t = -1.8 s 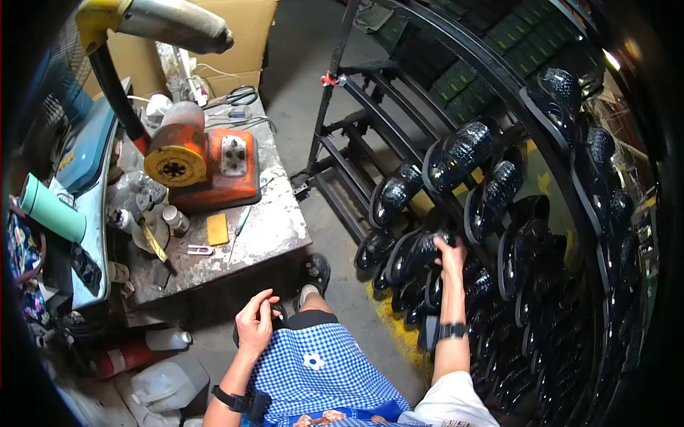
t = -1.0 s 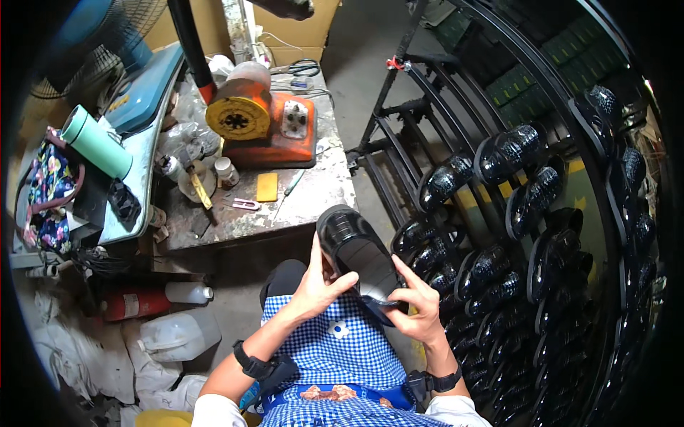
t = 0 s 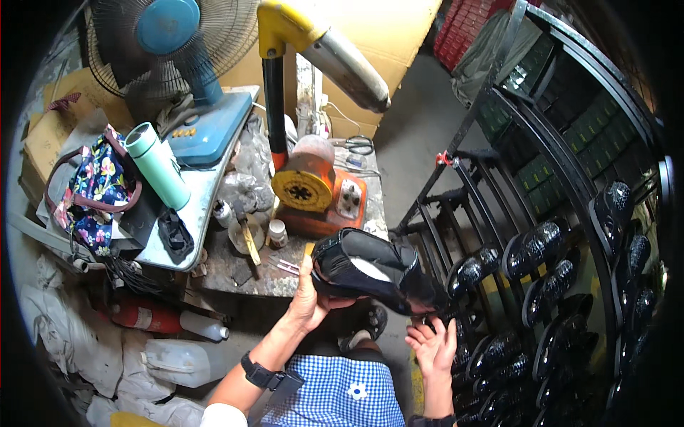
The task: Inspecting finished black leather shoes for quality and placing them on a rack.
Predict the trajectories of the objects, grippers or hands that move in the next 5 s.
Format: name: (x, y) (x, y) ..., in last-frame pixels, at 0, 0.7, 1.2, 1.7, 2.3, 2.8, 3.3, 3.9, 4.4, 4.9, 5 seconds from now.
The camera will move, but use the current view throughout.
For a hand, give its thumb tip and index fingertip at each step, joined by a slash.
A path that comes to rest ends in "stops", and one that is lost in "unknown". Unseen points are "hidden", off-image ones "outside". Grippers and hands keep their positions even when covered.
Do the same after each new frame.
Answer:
black leather shoe: (376, 272) (393, 153) (393, 140) (398, 153) (416, 340) (486, 337) (483, 305) stops
black leather shoe: (494, 352) (494, 352) (494, 352) (494, 352) (494, 352) (494, 352) (494, 352) (463, 371) (401, 357) (386, 233) (387, 214)
left hand: (304, 254)/(339, 255) (329, 162)/(354, 158) (329, 151)/(349, 148) (328, 162)/(355, 160) (377, 303)/(404, 288) (398, 362)/(403, 350) (391, 357)/(396, 353) (395, 352)/(399, 347) (352, 303)/(380, 315) (312, 221)/(344, 227) (315, 205)/(343, 207)
right hand: (454, 321)/(428, 313) (356, 377)/(365, 359) (358, 374)/(365, 359) (361, 373)/(367, 357) (437, 381)/(439, 349) (480, 351)/(481, 349) (477, 364)/(456, 365) (456, 412)/(447, 404) (447, 382)/(430, 373) (363, 385)/(380, 353) (354, 385)/(370, 356)

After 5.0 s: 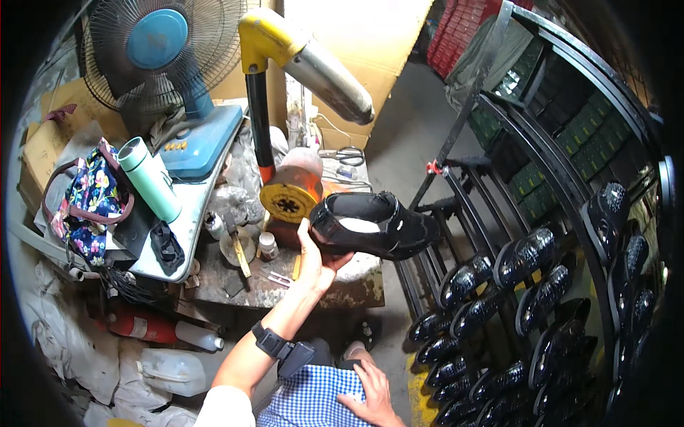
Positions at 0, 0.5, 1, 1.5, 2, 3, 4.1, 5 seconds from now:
black leather shoe: (374, 225) (370, 165) (372, 155) (368, 161) (392, 278) (410, 369) (402, 385) (430, 382)
left hand: (302, 217)/(331, 219) (305, 166)/(330, 167) (309, 155)/(333, 156) (305, 167)/(326, 169) (333, 235)/(360, 255) (381, 352)/(364, 313) (336, 321)/(355, 330) (384, 356)/(375, 320)
right hand: (345, 395)/(361, 366) (345, 391)/(361, 367) (346, 392)/(361, 367) (346, 391)/(361, 367) (463, 347)/(452, 333) (457, 385)/(446, 384) (436, 411)/(451, 379) (453, 409)/(439, 409)

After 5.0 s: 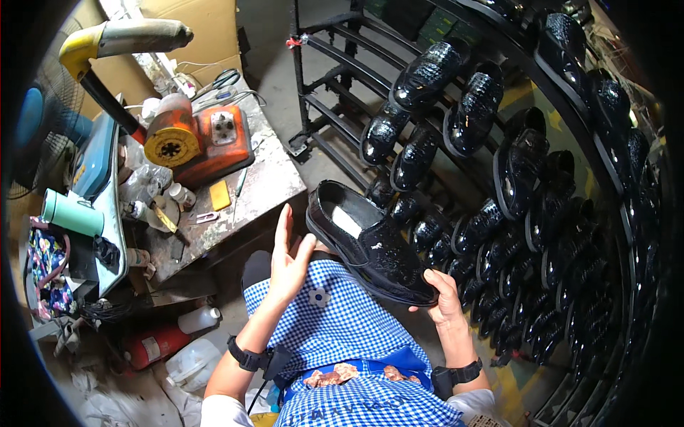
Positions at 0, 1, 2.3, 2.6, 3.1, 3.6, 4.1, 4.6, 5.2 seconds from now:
black leather shoe: (369, 246) (444, 192) stops
black leather shoe: (476, 227) (476, 227) (340, 249) (285, 186) (241, 92) (226, 59) (228, 62) (233, 53) (236, 52)
left hand: (313, 237)/(287, 204) (346, 274)/(351, 262) (261, 214)/(307, 223) (209, 196)/(250, 188) (185, 129)/(211, 118) (174, 106)/(198, 91) (175, 107)/(201, 94) (184, 97)/(209, 88) (188, 98)/(209, 98)
right hand: (429, 271)/(415, 275) (465, 237)/(454, 248) (417, 279)/(395, 275) (382, 242)/(363, 228) (317, 293)/(317, 261) (319, 288)/(319, 260) stops

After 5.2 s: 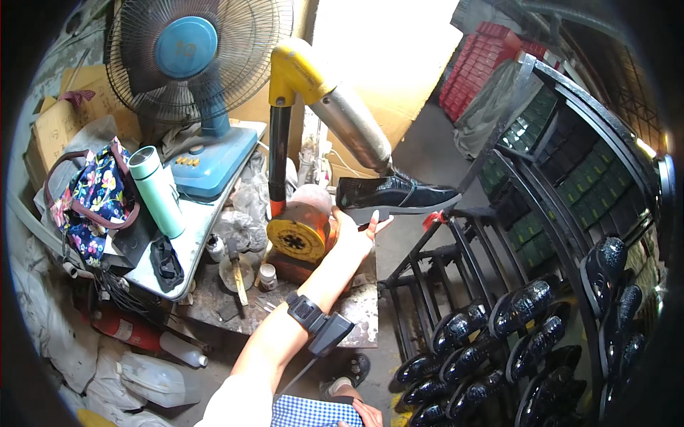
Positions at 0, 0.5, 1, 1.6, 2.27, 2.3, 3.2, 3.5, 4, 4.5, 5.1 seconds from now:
black leather shoe: (395, 194) (380, 317) outside outside (485, 419) stops
black leather shoe: outside outside outside outside outside outside outside (374, 403) (382, 287) (384, 216) (384, 201)
left hand: (334, 203)/(346, 212) (308, 281)/(339, 295) (382, 417)/(401, 404) (392, 409)/(397, 405) (382, 419)/(386, 416) (383, 420)/(387, 417) (384, 389)/(393, 399) (338, 355)/(357, 366) (309, 260)/(338, 275) (319, 209)/(336, 209) (319, 193)/(344, 198)
right hand: (341, 424)/(357, 406) (438, 404)/(426, 386) outside outside outside outside outside outside outside/(361, 411) outside/(362, 410) unknown

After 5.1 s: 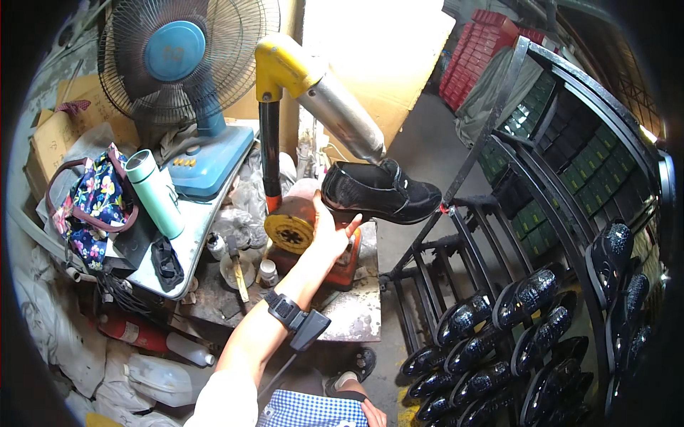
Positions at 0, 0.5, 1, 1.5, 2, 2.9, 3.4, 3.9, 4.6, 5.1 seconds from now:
black leather shoe: (379, 192) (376, 187) (376, 184) (378, 183) (390, 254) outside outside (326, 409) (179, 383) (180, 386)
pink thread snips: (278, 304) (278, 304) (278, 304) (278, 304) (278, 304) (278, 304) (278, 304) (278, 304) (280, 301) (289, 374)
left hand: (315, 187)/(341, 190) (318, 203)/(345, 203) (317, 203)/(347, 202) (317, 200)/(345, 197) (313, 245)/(341, 246) (408, 404)/(424, 401) (417, 393)/(430, 397) (264, 358)/(306, 363) (137, 371)/(153, 358) (152, 381)/(164, 361)

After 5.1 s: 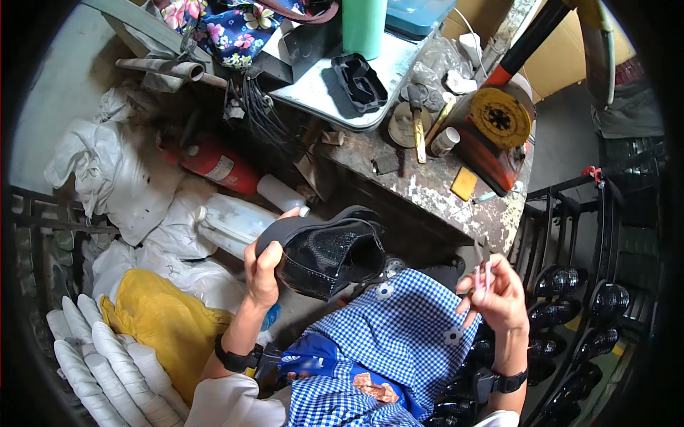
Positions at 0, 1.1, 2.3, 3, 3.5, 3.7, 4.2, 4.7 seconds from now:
black leather shoe: (321, 254) (341, 300) (346, 243) outside (502, 425) (509, 417) stops
black leather shoe: hidden hidden hidden outside outside outside outside (479, 420)
pink thread snips: (483, 269) hidden (444, 186) stops
left hand: (276, 243)/(298, 213) (307, 287)/(313, 246) (253, 234)/(282, 232) (500, 343)/(490, 339) (465, 351)/(470, 349) (468, 353)/(473, 350) outside unknown
right hand: (475, 291)/(479, 262) (373, 297)/(378, 295) (465, 224)/(460, 207) outside (480, 418)/(479, 416) outside outside outside

